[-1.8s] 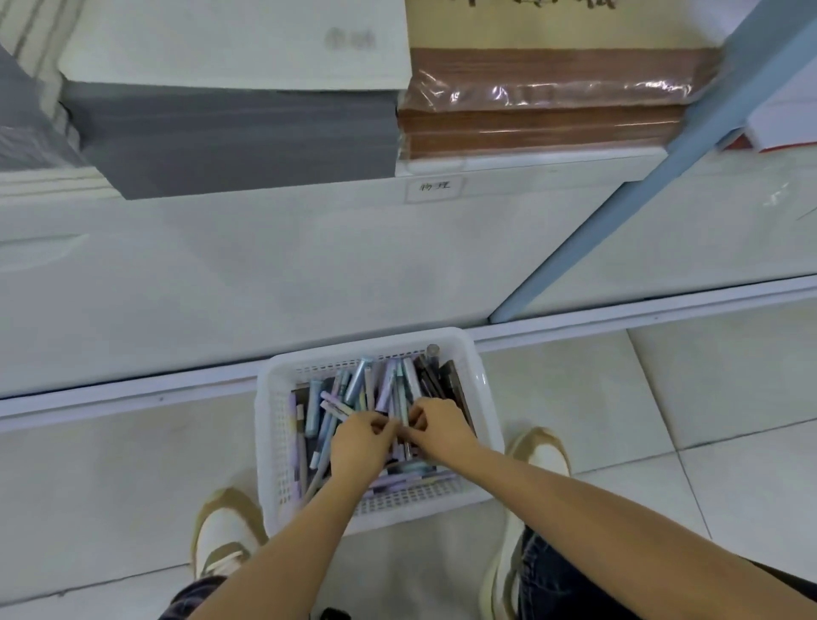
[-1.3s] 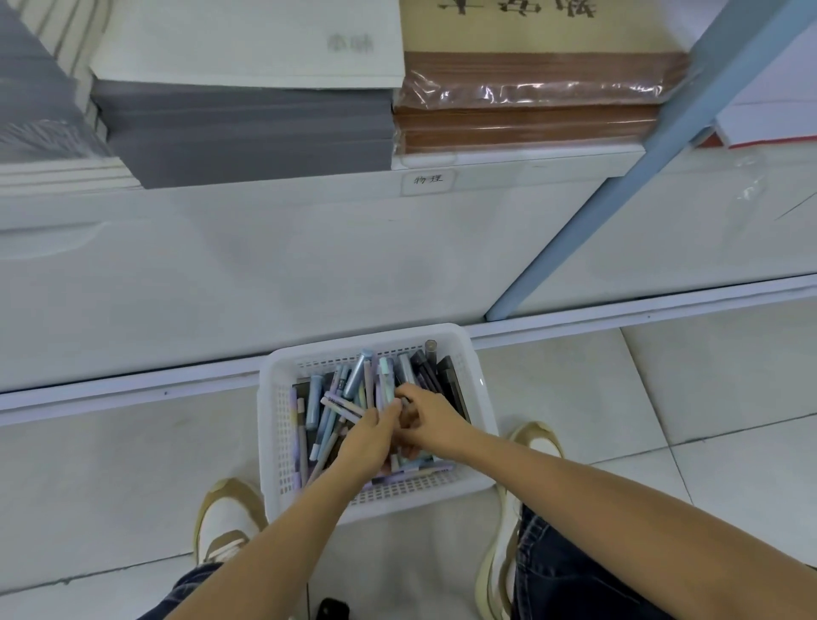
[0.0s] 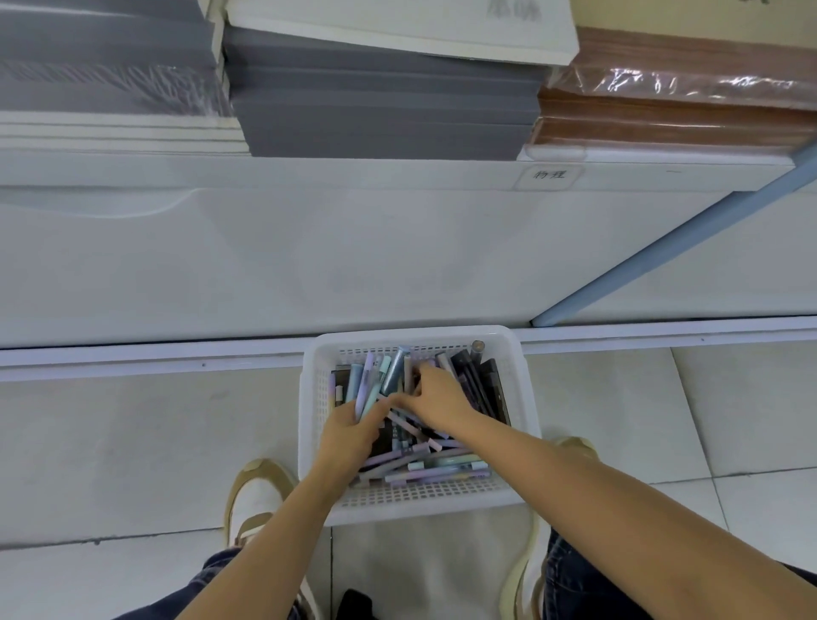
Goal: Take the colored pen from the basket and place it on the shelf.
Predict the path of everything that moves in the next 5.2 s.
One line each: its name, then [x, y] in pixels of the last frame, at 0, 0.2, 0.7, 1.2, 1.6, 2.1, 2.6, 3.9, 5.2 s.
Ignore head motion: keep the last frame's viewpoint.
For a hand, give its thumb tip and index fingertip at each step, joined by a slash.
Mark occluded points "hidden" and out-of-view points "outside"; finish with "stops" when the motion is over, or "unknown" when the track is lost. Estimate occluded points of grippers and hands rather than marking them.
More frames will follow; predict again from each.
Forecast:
purple and cream gradient pen: hidden hidden hidden hidden [394, 402] [408, 360] [600, 143] hidden hidden
bunch of pastel pens: [370, 387] [366, 386] [385, 380] [356, 382] [348, 382] [337, 337] [274, 251] hidden hidden
left hand: [388, 396]/[380, 426] [379, 400]/[369, 427] [421, 397]/[411, 401] [376, 393]/[386, 414] [368, 394]/[366, 412] [383, 341]/[363, 381] [401, 226]/[404, 251] unknown
right hand: [385, 393]/[406, 385] [388, 396]/[416, 404] [409, 375]/[412, 400] [423, 379]/[425, 383] [399, 428]/[411, 435] [410, 393]/[417, 404] [684, 123]/[641, 76] unknown

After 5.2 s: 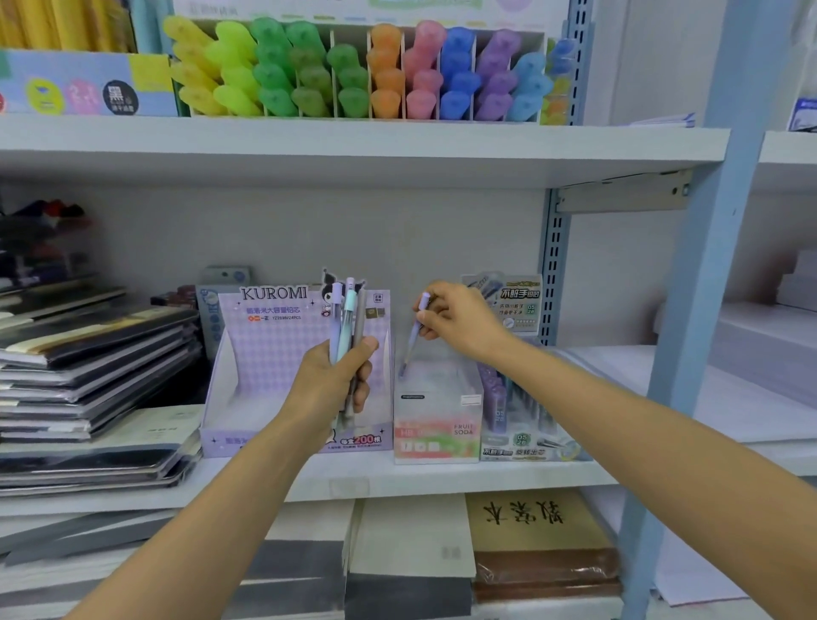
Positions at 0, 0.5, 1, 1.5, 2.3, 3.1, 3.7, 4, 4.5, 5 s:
purple and cream gradient pen: [414, 332] [414, 336] [405, 343] [413, 367] stops
silver pen: hidden hidden hidden [381, 343] [392, 336] [461, 397] [497, 475] [490, 363] [428, 368] [424, 371]
bunch of pastel pens: [346, 343] [345, 345] [361, 345] [364, 342] [321, 321] [378, 350] [365, 377] [368, 376] [361, 369] [360, 357]
clear pen display box with pink label: [438, 415] [438, 415] [438, 415] [438, 415] [438, 415] [438, 415] [449, 458] [446, 451] stops
left hand: [373, 336]/[371, 351] [376, 340]/[375, 355] [390, 346]/[383, 361] [387, 331]/[402, 345] [372, 310]/[373, 319] [407, 372]/[395, 368] [408, 381]/[397, 394] [408, 389]/[397, 393] [402, 371]/[394, 388] [397, 361]/[389, 377]
right hand: [425, 312]/[423, 314] [423, 310]/[423, 315] [407, 312]/[400, 304] [411, 288]/[406, 276] [417, 368]/[414, 359] [455, 327]/[454, 340] [468, 386]/[466, 397] [514, 281]/[503, 289] [426, 317]/[427, 320] [424, 303]/[421, 297]

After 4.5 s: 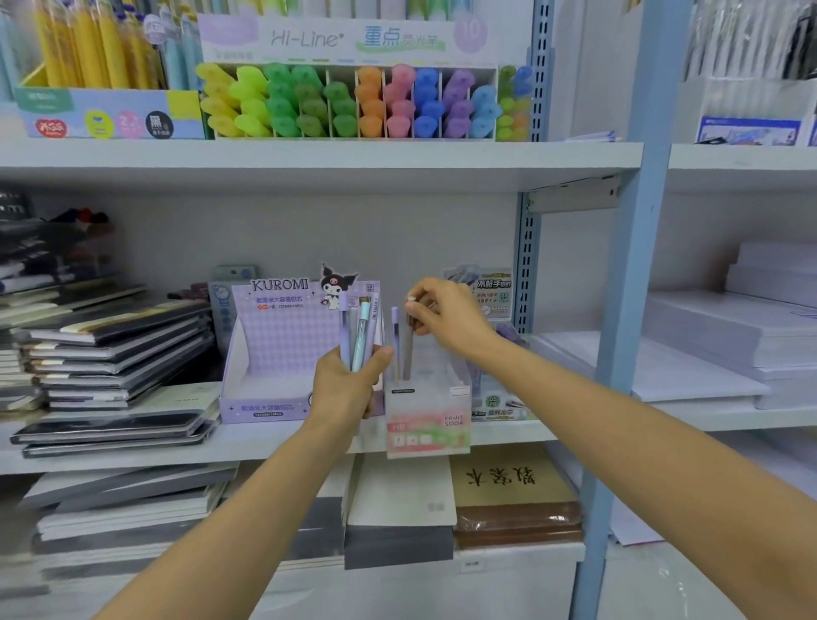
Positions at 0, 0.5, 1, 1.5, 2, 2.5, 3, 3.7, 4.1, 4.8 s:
lilac pen: hidden hidden [405, 291] [372, 300] [413, 316] [421, 333] [418, 340] stops
mint green pen: hidden hidden hidden hidden hidden hidden [371, 330] [401, 305] [429, 291] [435, 336]
silver pen: hidden hidden hidden hidden hidden hidden hidden [391, 302] [384, 317] [382, 325]
bunch of pastel pens: [355, 341] [353, 332] [335, 317] [308, 310] [357, 299] [354, 323] [359, 335] [370, 312] [364, 316] [366, 325]
left hand: [388, 343]/[382, 357] [384, 335]/[378, 348] [384, 313]/[375, 336] [364, 287]/[363, 294] [398, 296]/[397, 309] [383, 329]/[372, 347] [393, 349]/[391, 346] [393, 304]/[410, 333] [384, 313]/[394, 345] [380, 323]/[398, 342]
right hand: [409, 301]/[410, 303] [407, 288]/[404, 284] [429, 263]/[430, 262] [424, 325]/[417, 326] [414, 262]/[409, 259] [427, 299]/[429, 300] [417, 306]/[420, 304] [415, 271]/[413, 270] [477, 239]/[476, 242] [440, 295]/[441, 297]

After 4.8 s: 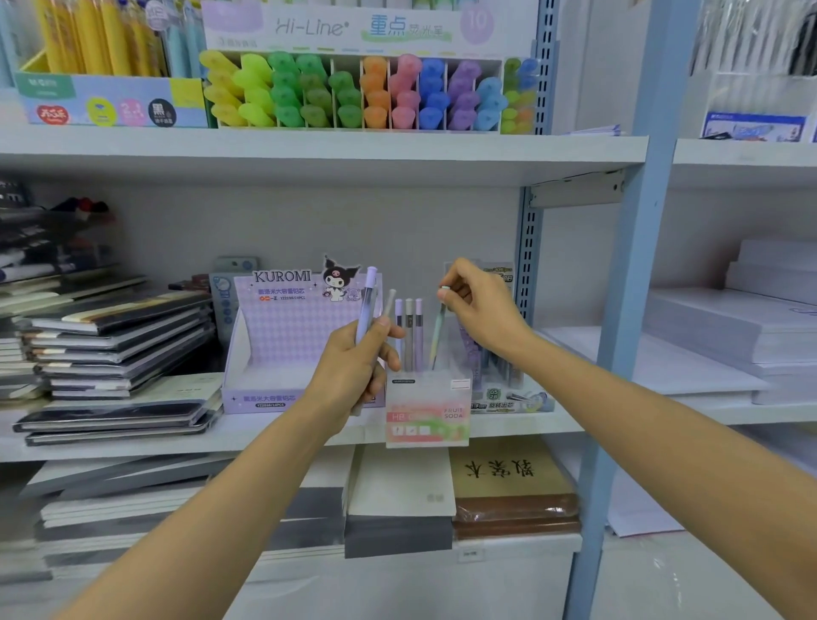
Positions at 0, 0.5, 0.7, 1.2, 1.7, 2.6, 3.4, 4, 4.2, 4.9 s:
silver pen: [386, 317] [387, 314] [391, 311] [405, 279] [416, 313] [444, 329] [441, 343] stops
silver pen with white cap: hidden hidden hidden [327, 285] [346, 266] [377, 299] [387, 295] [387, 281] [378, 286] [411, 300]
purple pen: hidden hidden hidden [320, 299] [338, 278] [365, 312] [374, 304] [311, 284] [302, 278] [353, 275]
left hand: [383, 315]/[401, 334] [385, 312]/[404, 331] [386, 311]/[405, 328] [369, 291]/[381, 306] [395, 279]/[394, 286] [378, 308]/[397, 323] [390, 304]/[409, 316] [367, 288]/[368, 293] [361, 275]/[362, 272] [378, 278]/[387, 288]
right hand: [442, 288]/[444, 290] [431, 304]/[431, 301] [429, 280]/[427, 270] [454, 247]/[446, 247] [433, 265]/[418, 263] [449, 288]/[444, 289] [437, 267]/[431, 264] [448, 267]/[447, 265] [432, 319]/[433, 314] [432, 236]/[428, 240]

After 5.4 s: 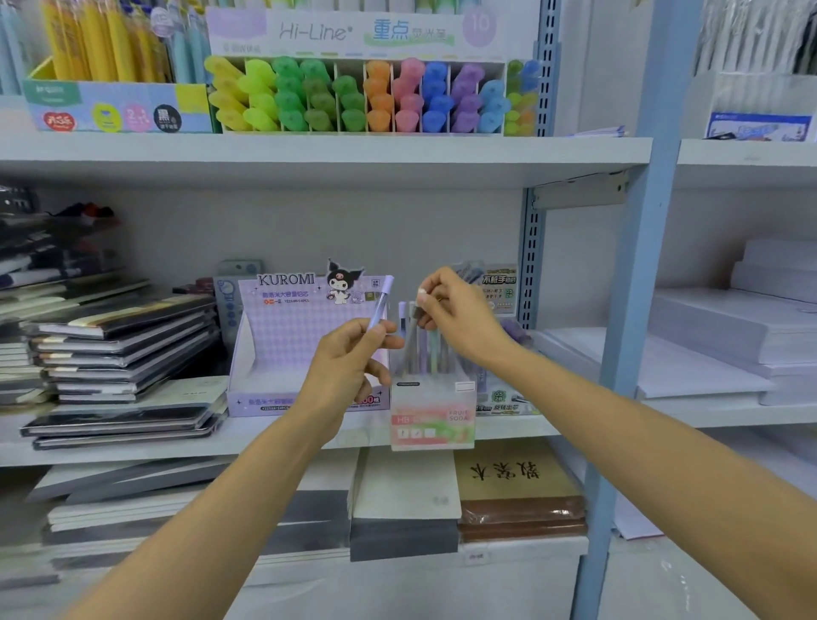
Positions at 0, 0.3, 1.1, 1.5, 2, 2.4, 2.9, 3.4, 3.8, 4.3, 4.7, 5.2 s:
purple pen: [378, 313] [378, 317] [406, 304] [426, 328] [416, 337] stops
clear pen display box with pink label: [433, 404] [433, 404] [433, 404] [433, 404] [433, 400] [432, 389] stops
left hand: [380, 326]/[393, 328] [383, 329]/[395, 330] [405, 322]/[400, 305] [423, 417]/[399, 341] [424, 414]/[399, 338] [425, 401]/[398, 334] outside outside outside outside outside outside
right hand: [423, 293]/[423, 297] [414, 298]/[415, 296] [424, 266]/[412, 274] [440, 292]/[435, 300] [418, 302]/[421, 298] [426, 305]/[417, 293] [428, 606]/outside outside outside outside outside outside

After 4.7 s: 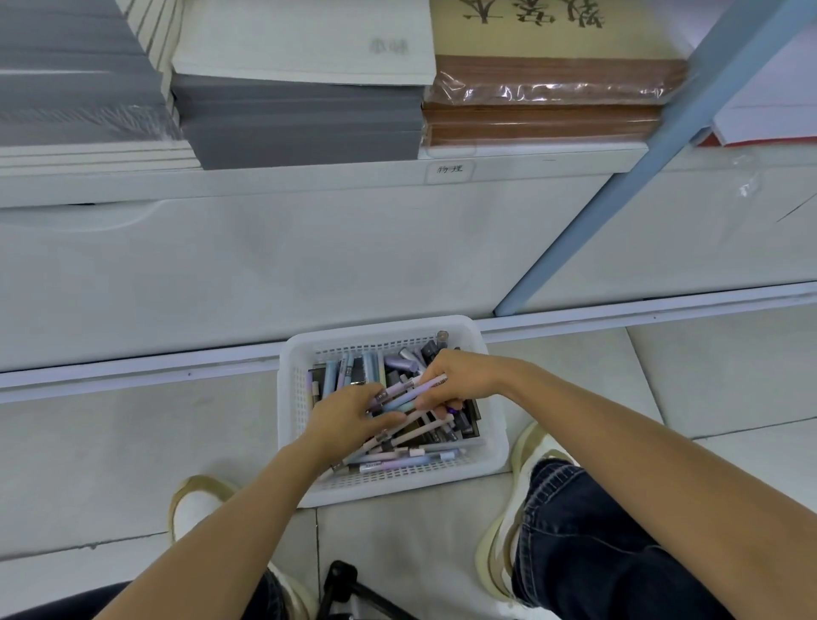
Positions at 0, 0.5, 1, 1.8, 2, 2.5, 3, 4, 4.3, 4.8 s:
bunch of pink, blue and purple pens: [389, 396] [383, 379] [320, 321] hidden hidden hidden hidden hidden hidden hidden
pale pink pen: hidden [416, 382] [413, 335] hidden hidden hidden hidden hidden hidden hidden
left hand: [405, 412]/[376, 416] [392, 402]/[376, 416] [356, 333]/[343, 361] unknown
right hand: [415, 401]/[426, 412] [430, 389]/[425, 387] [421, 350]/[416, 351] unknown

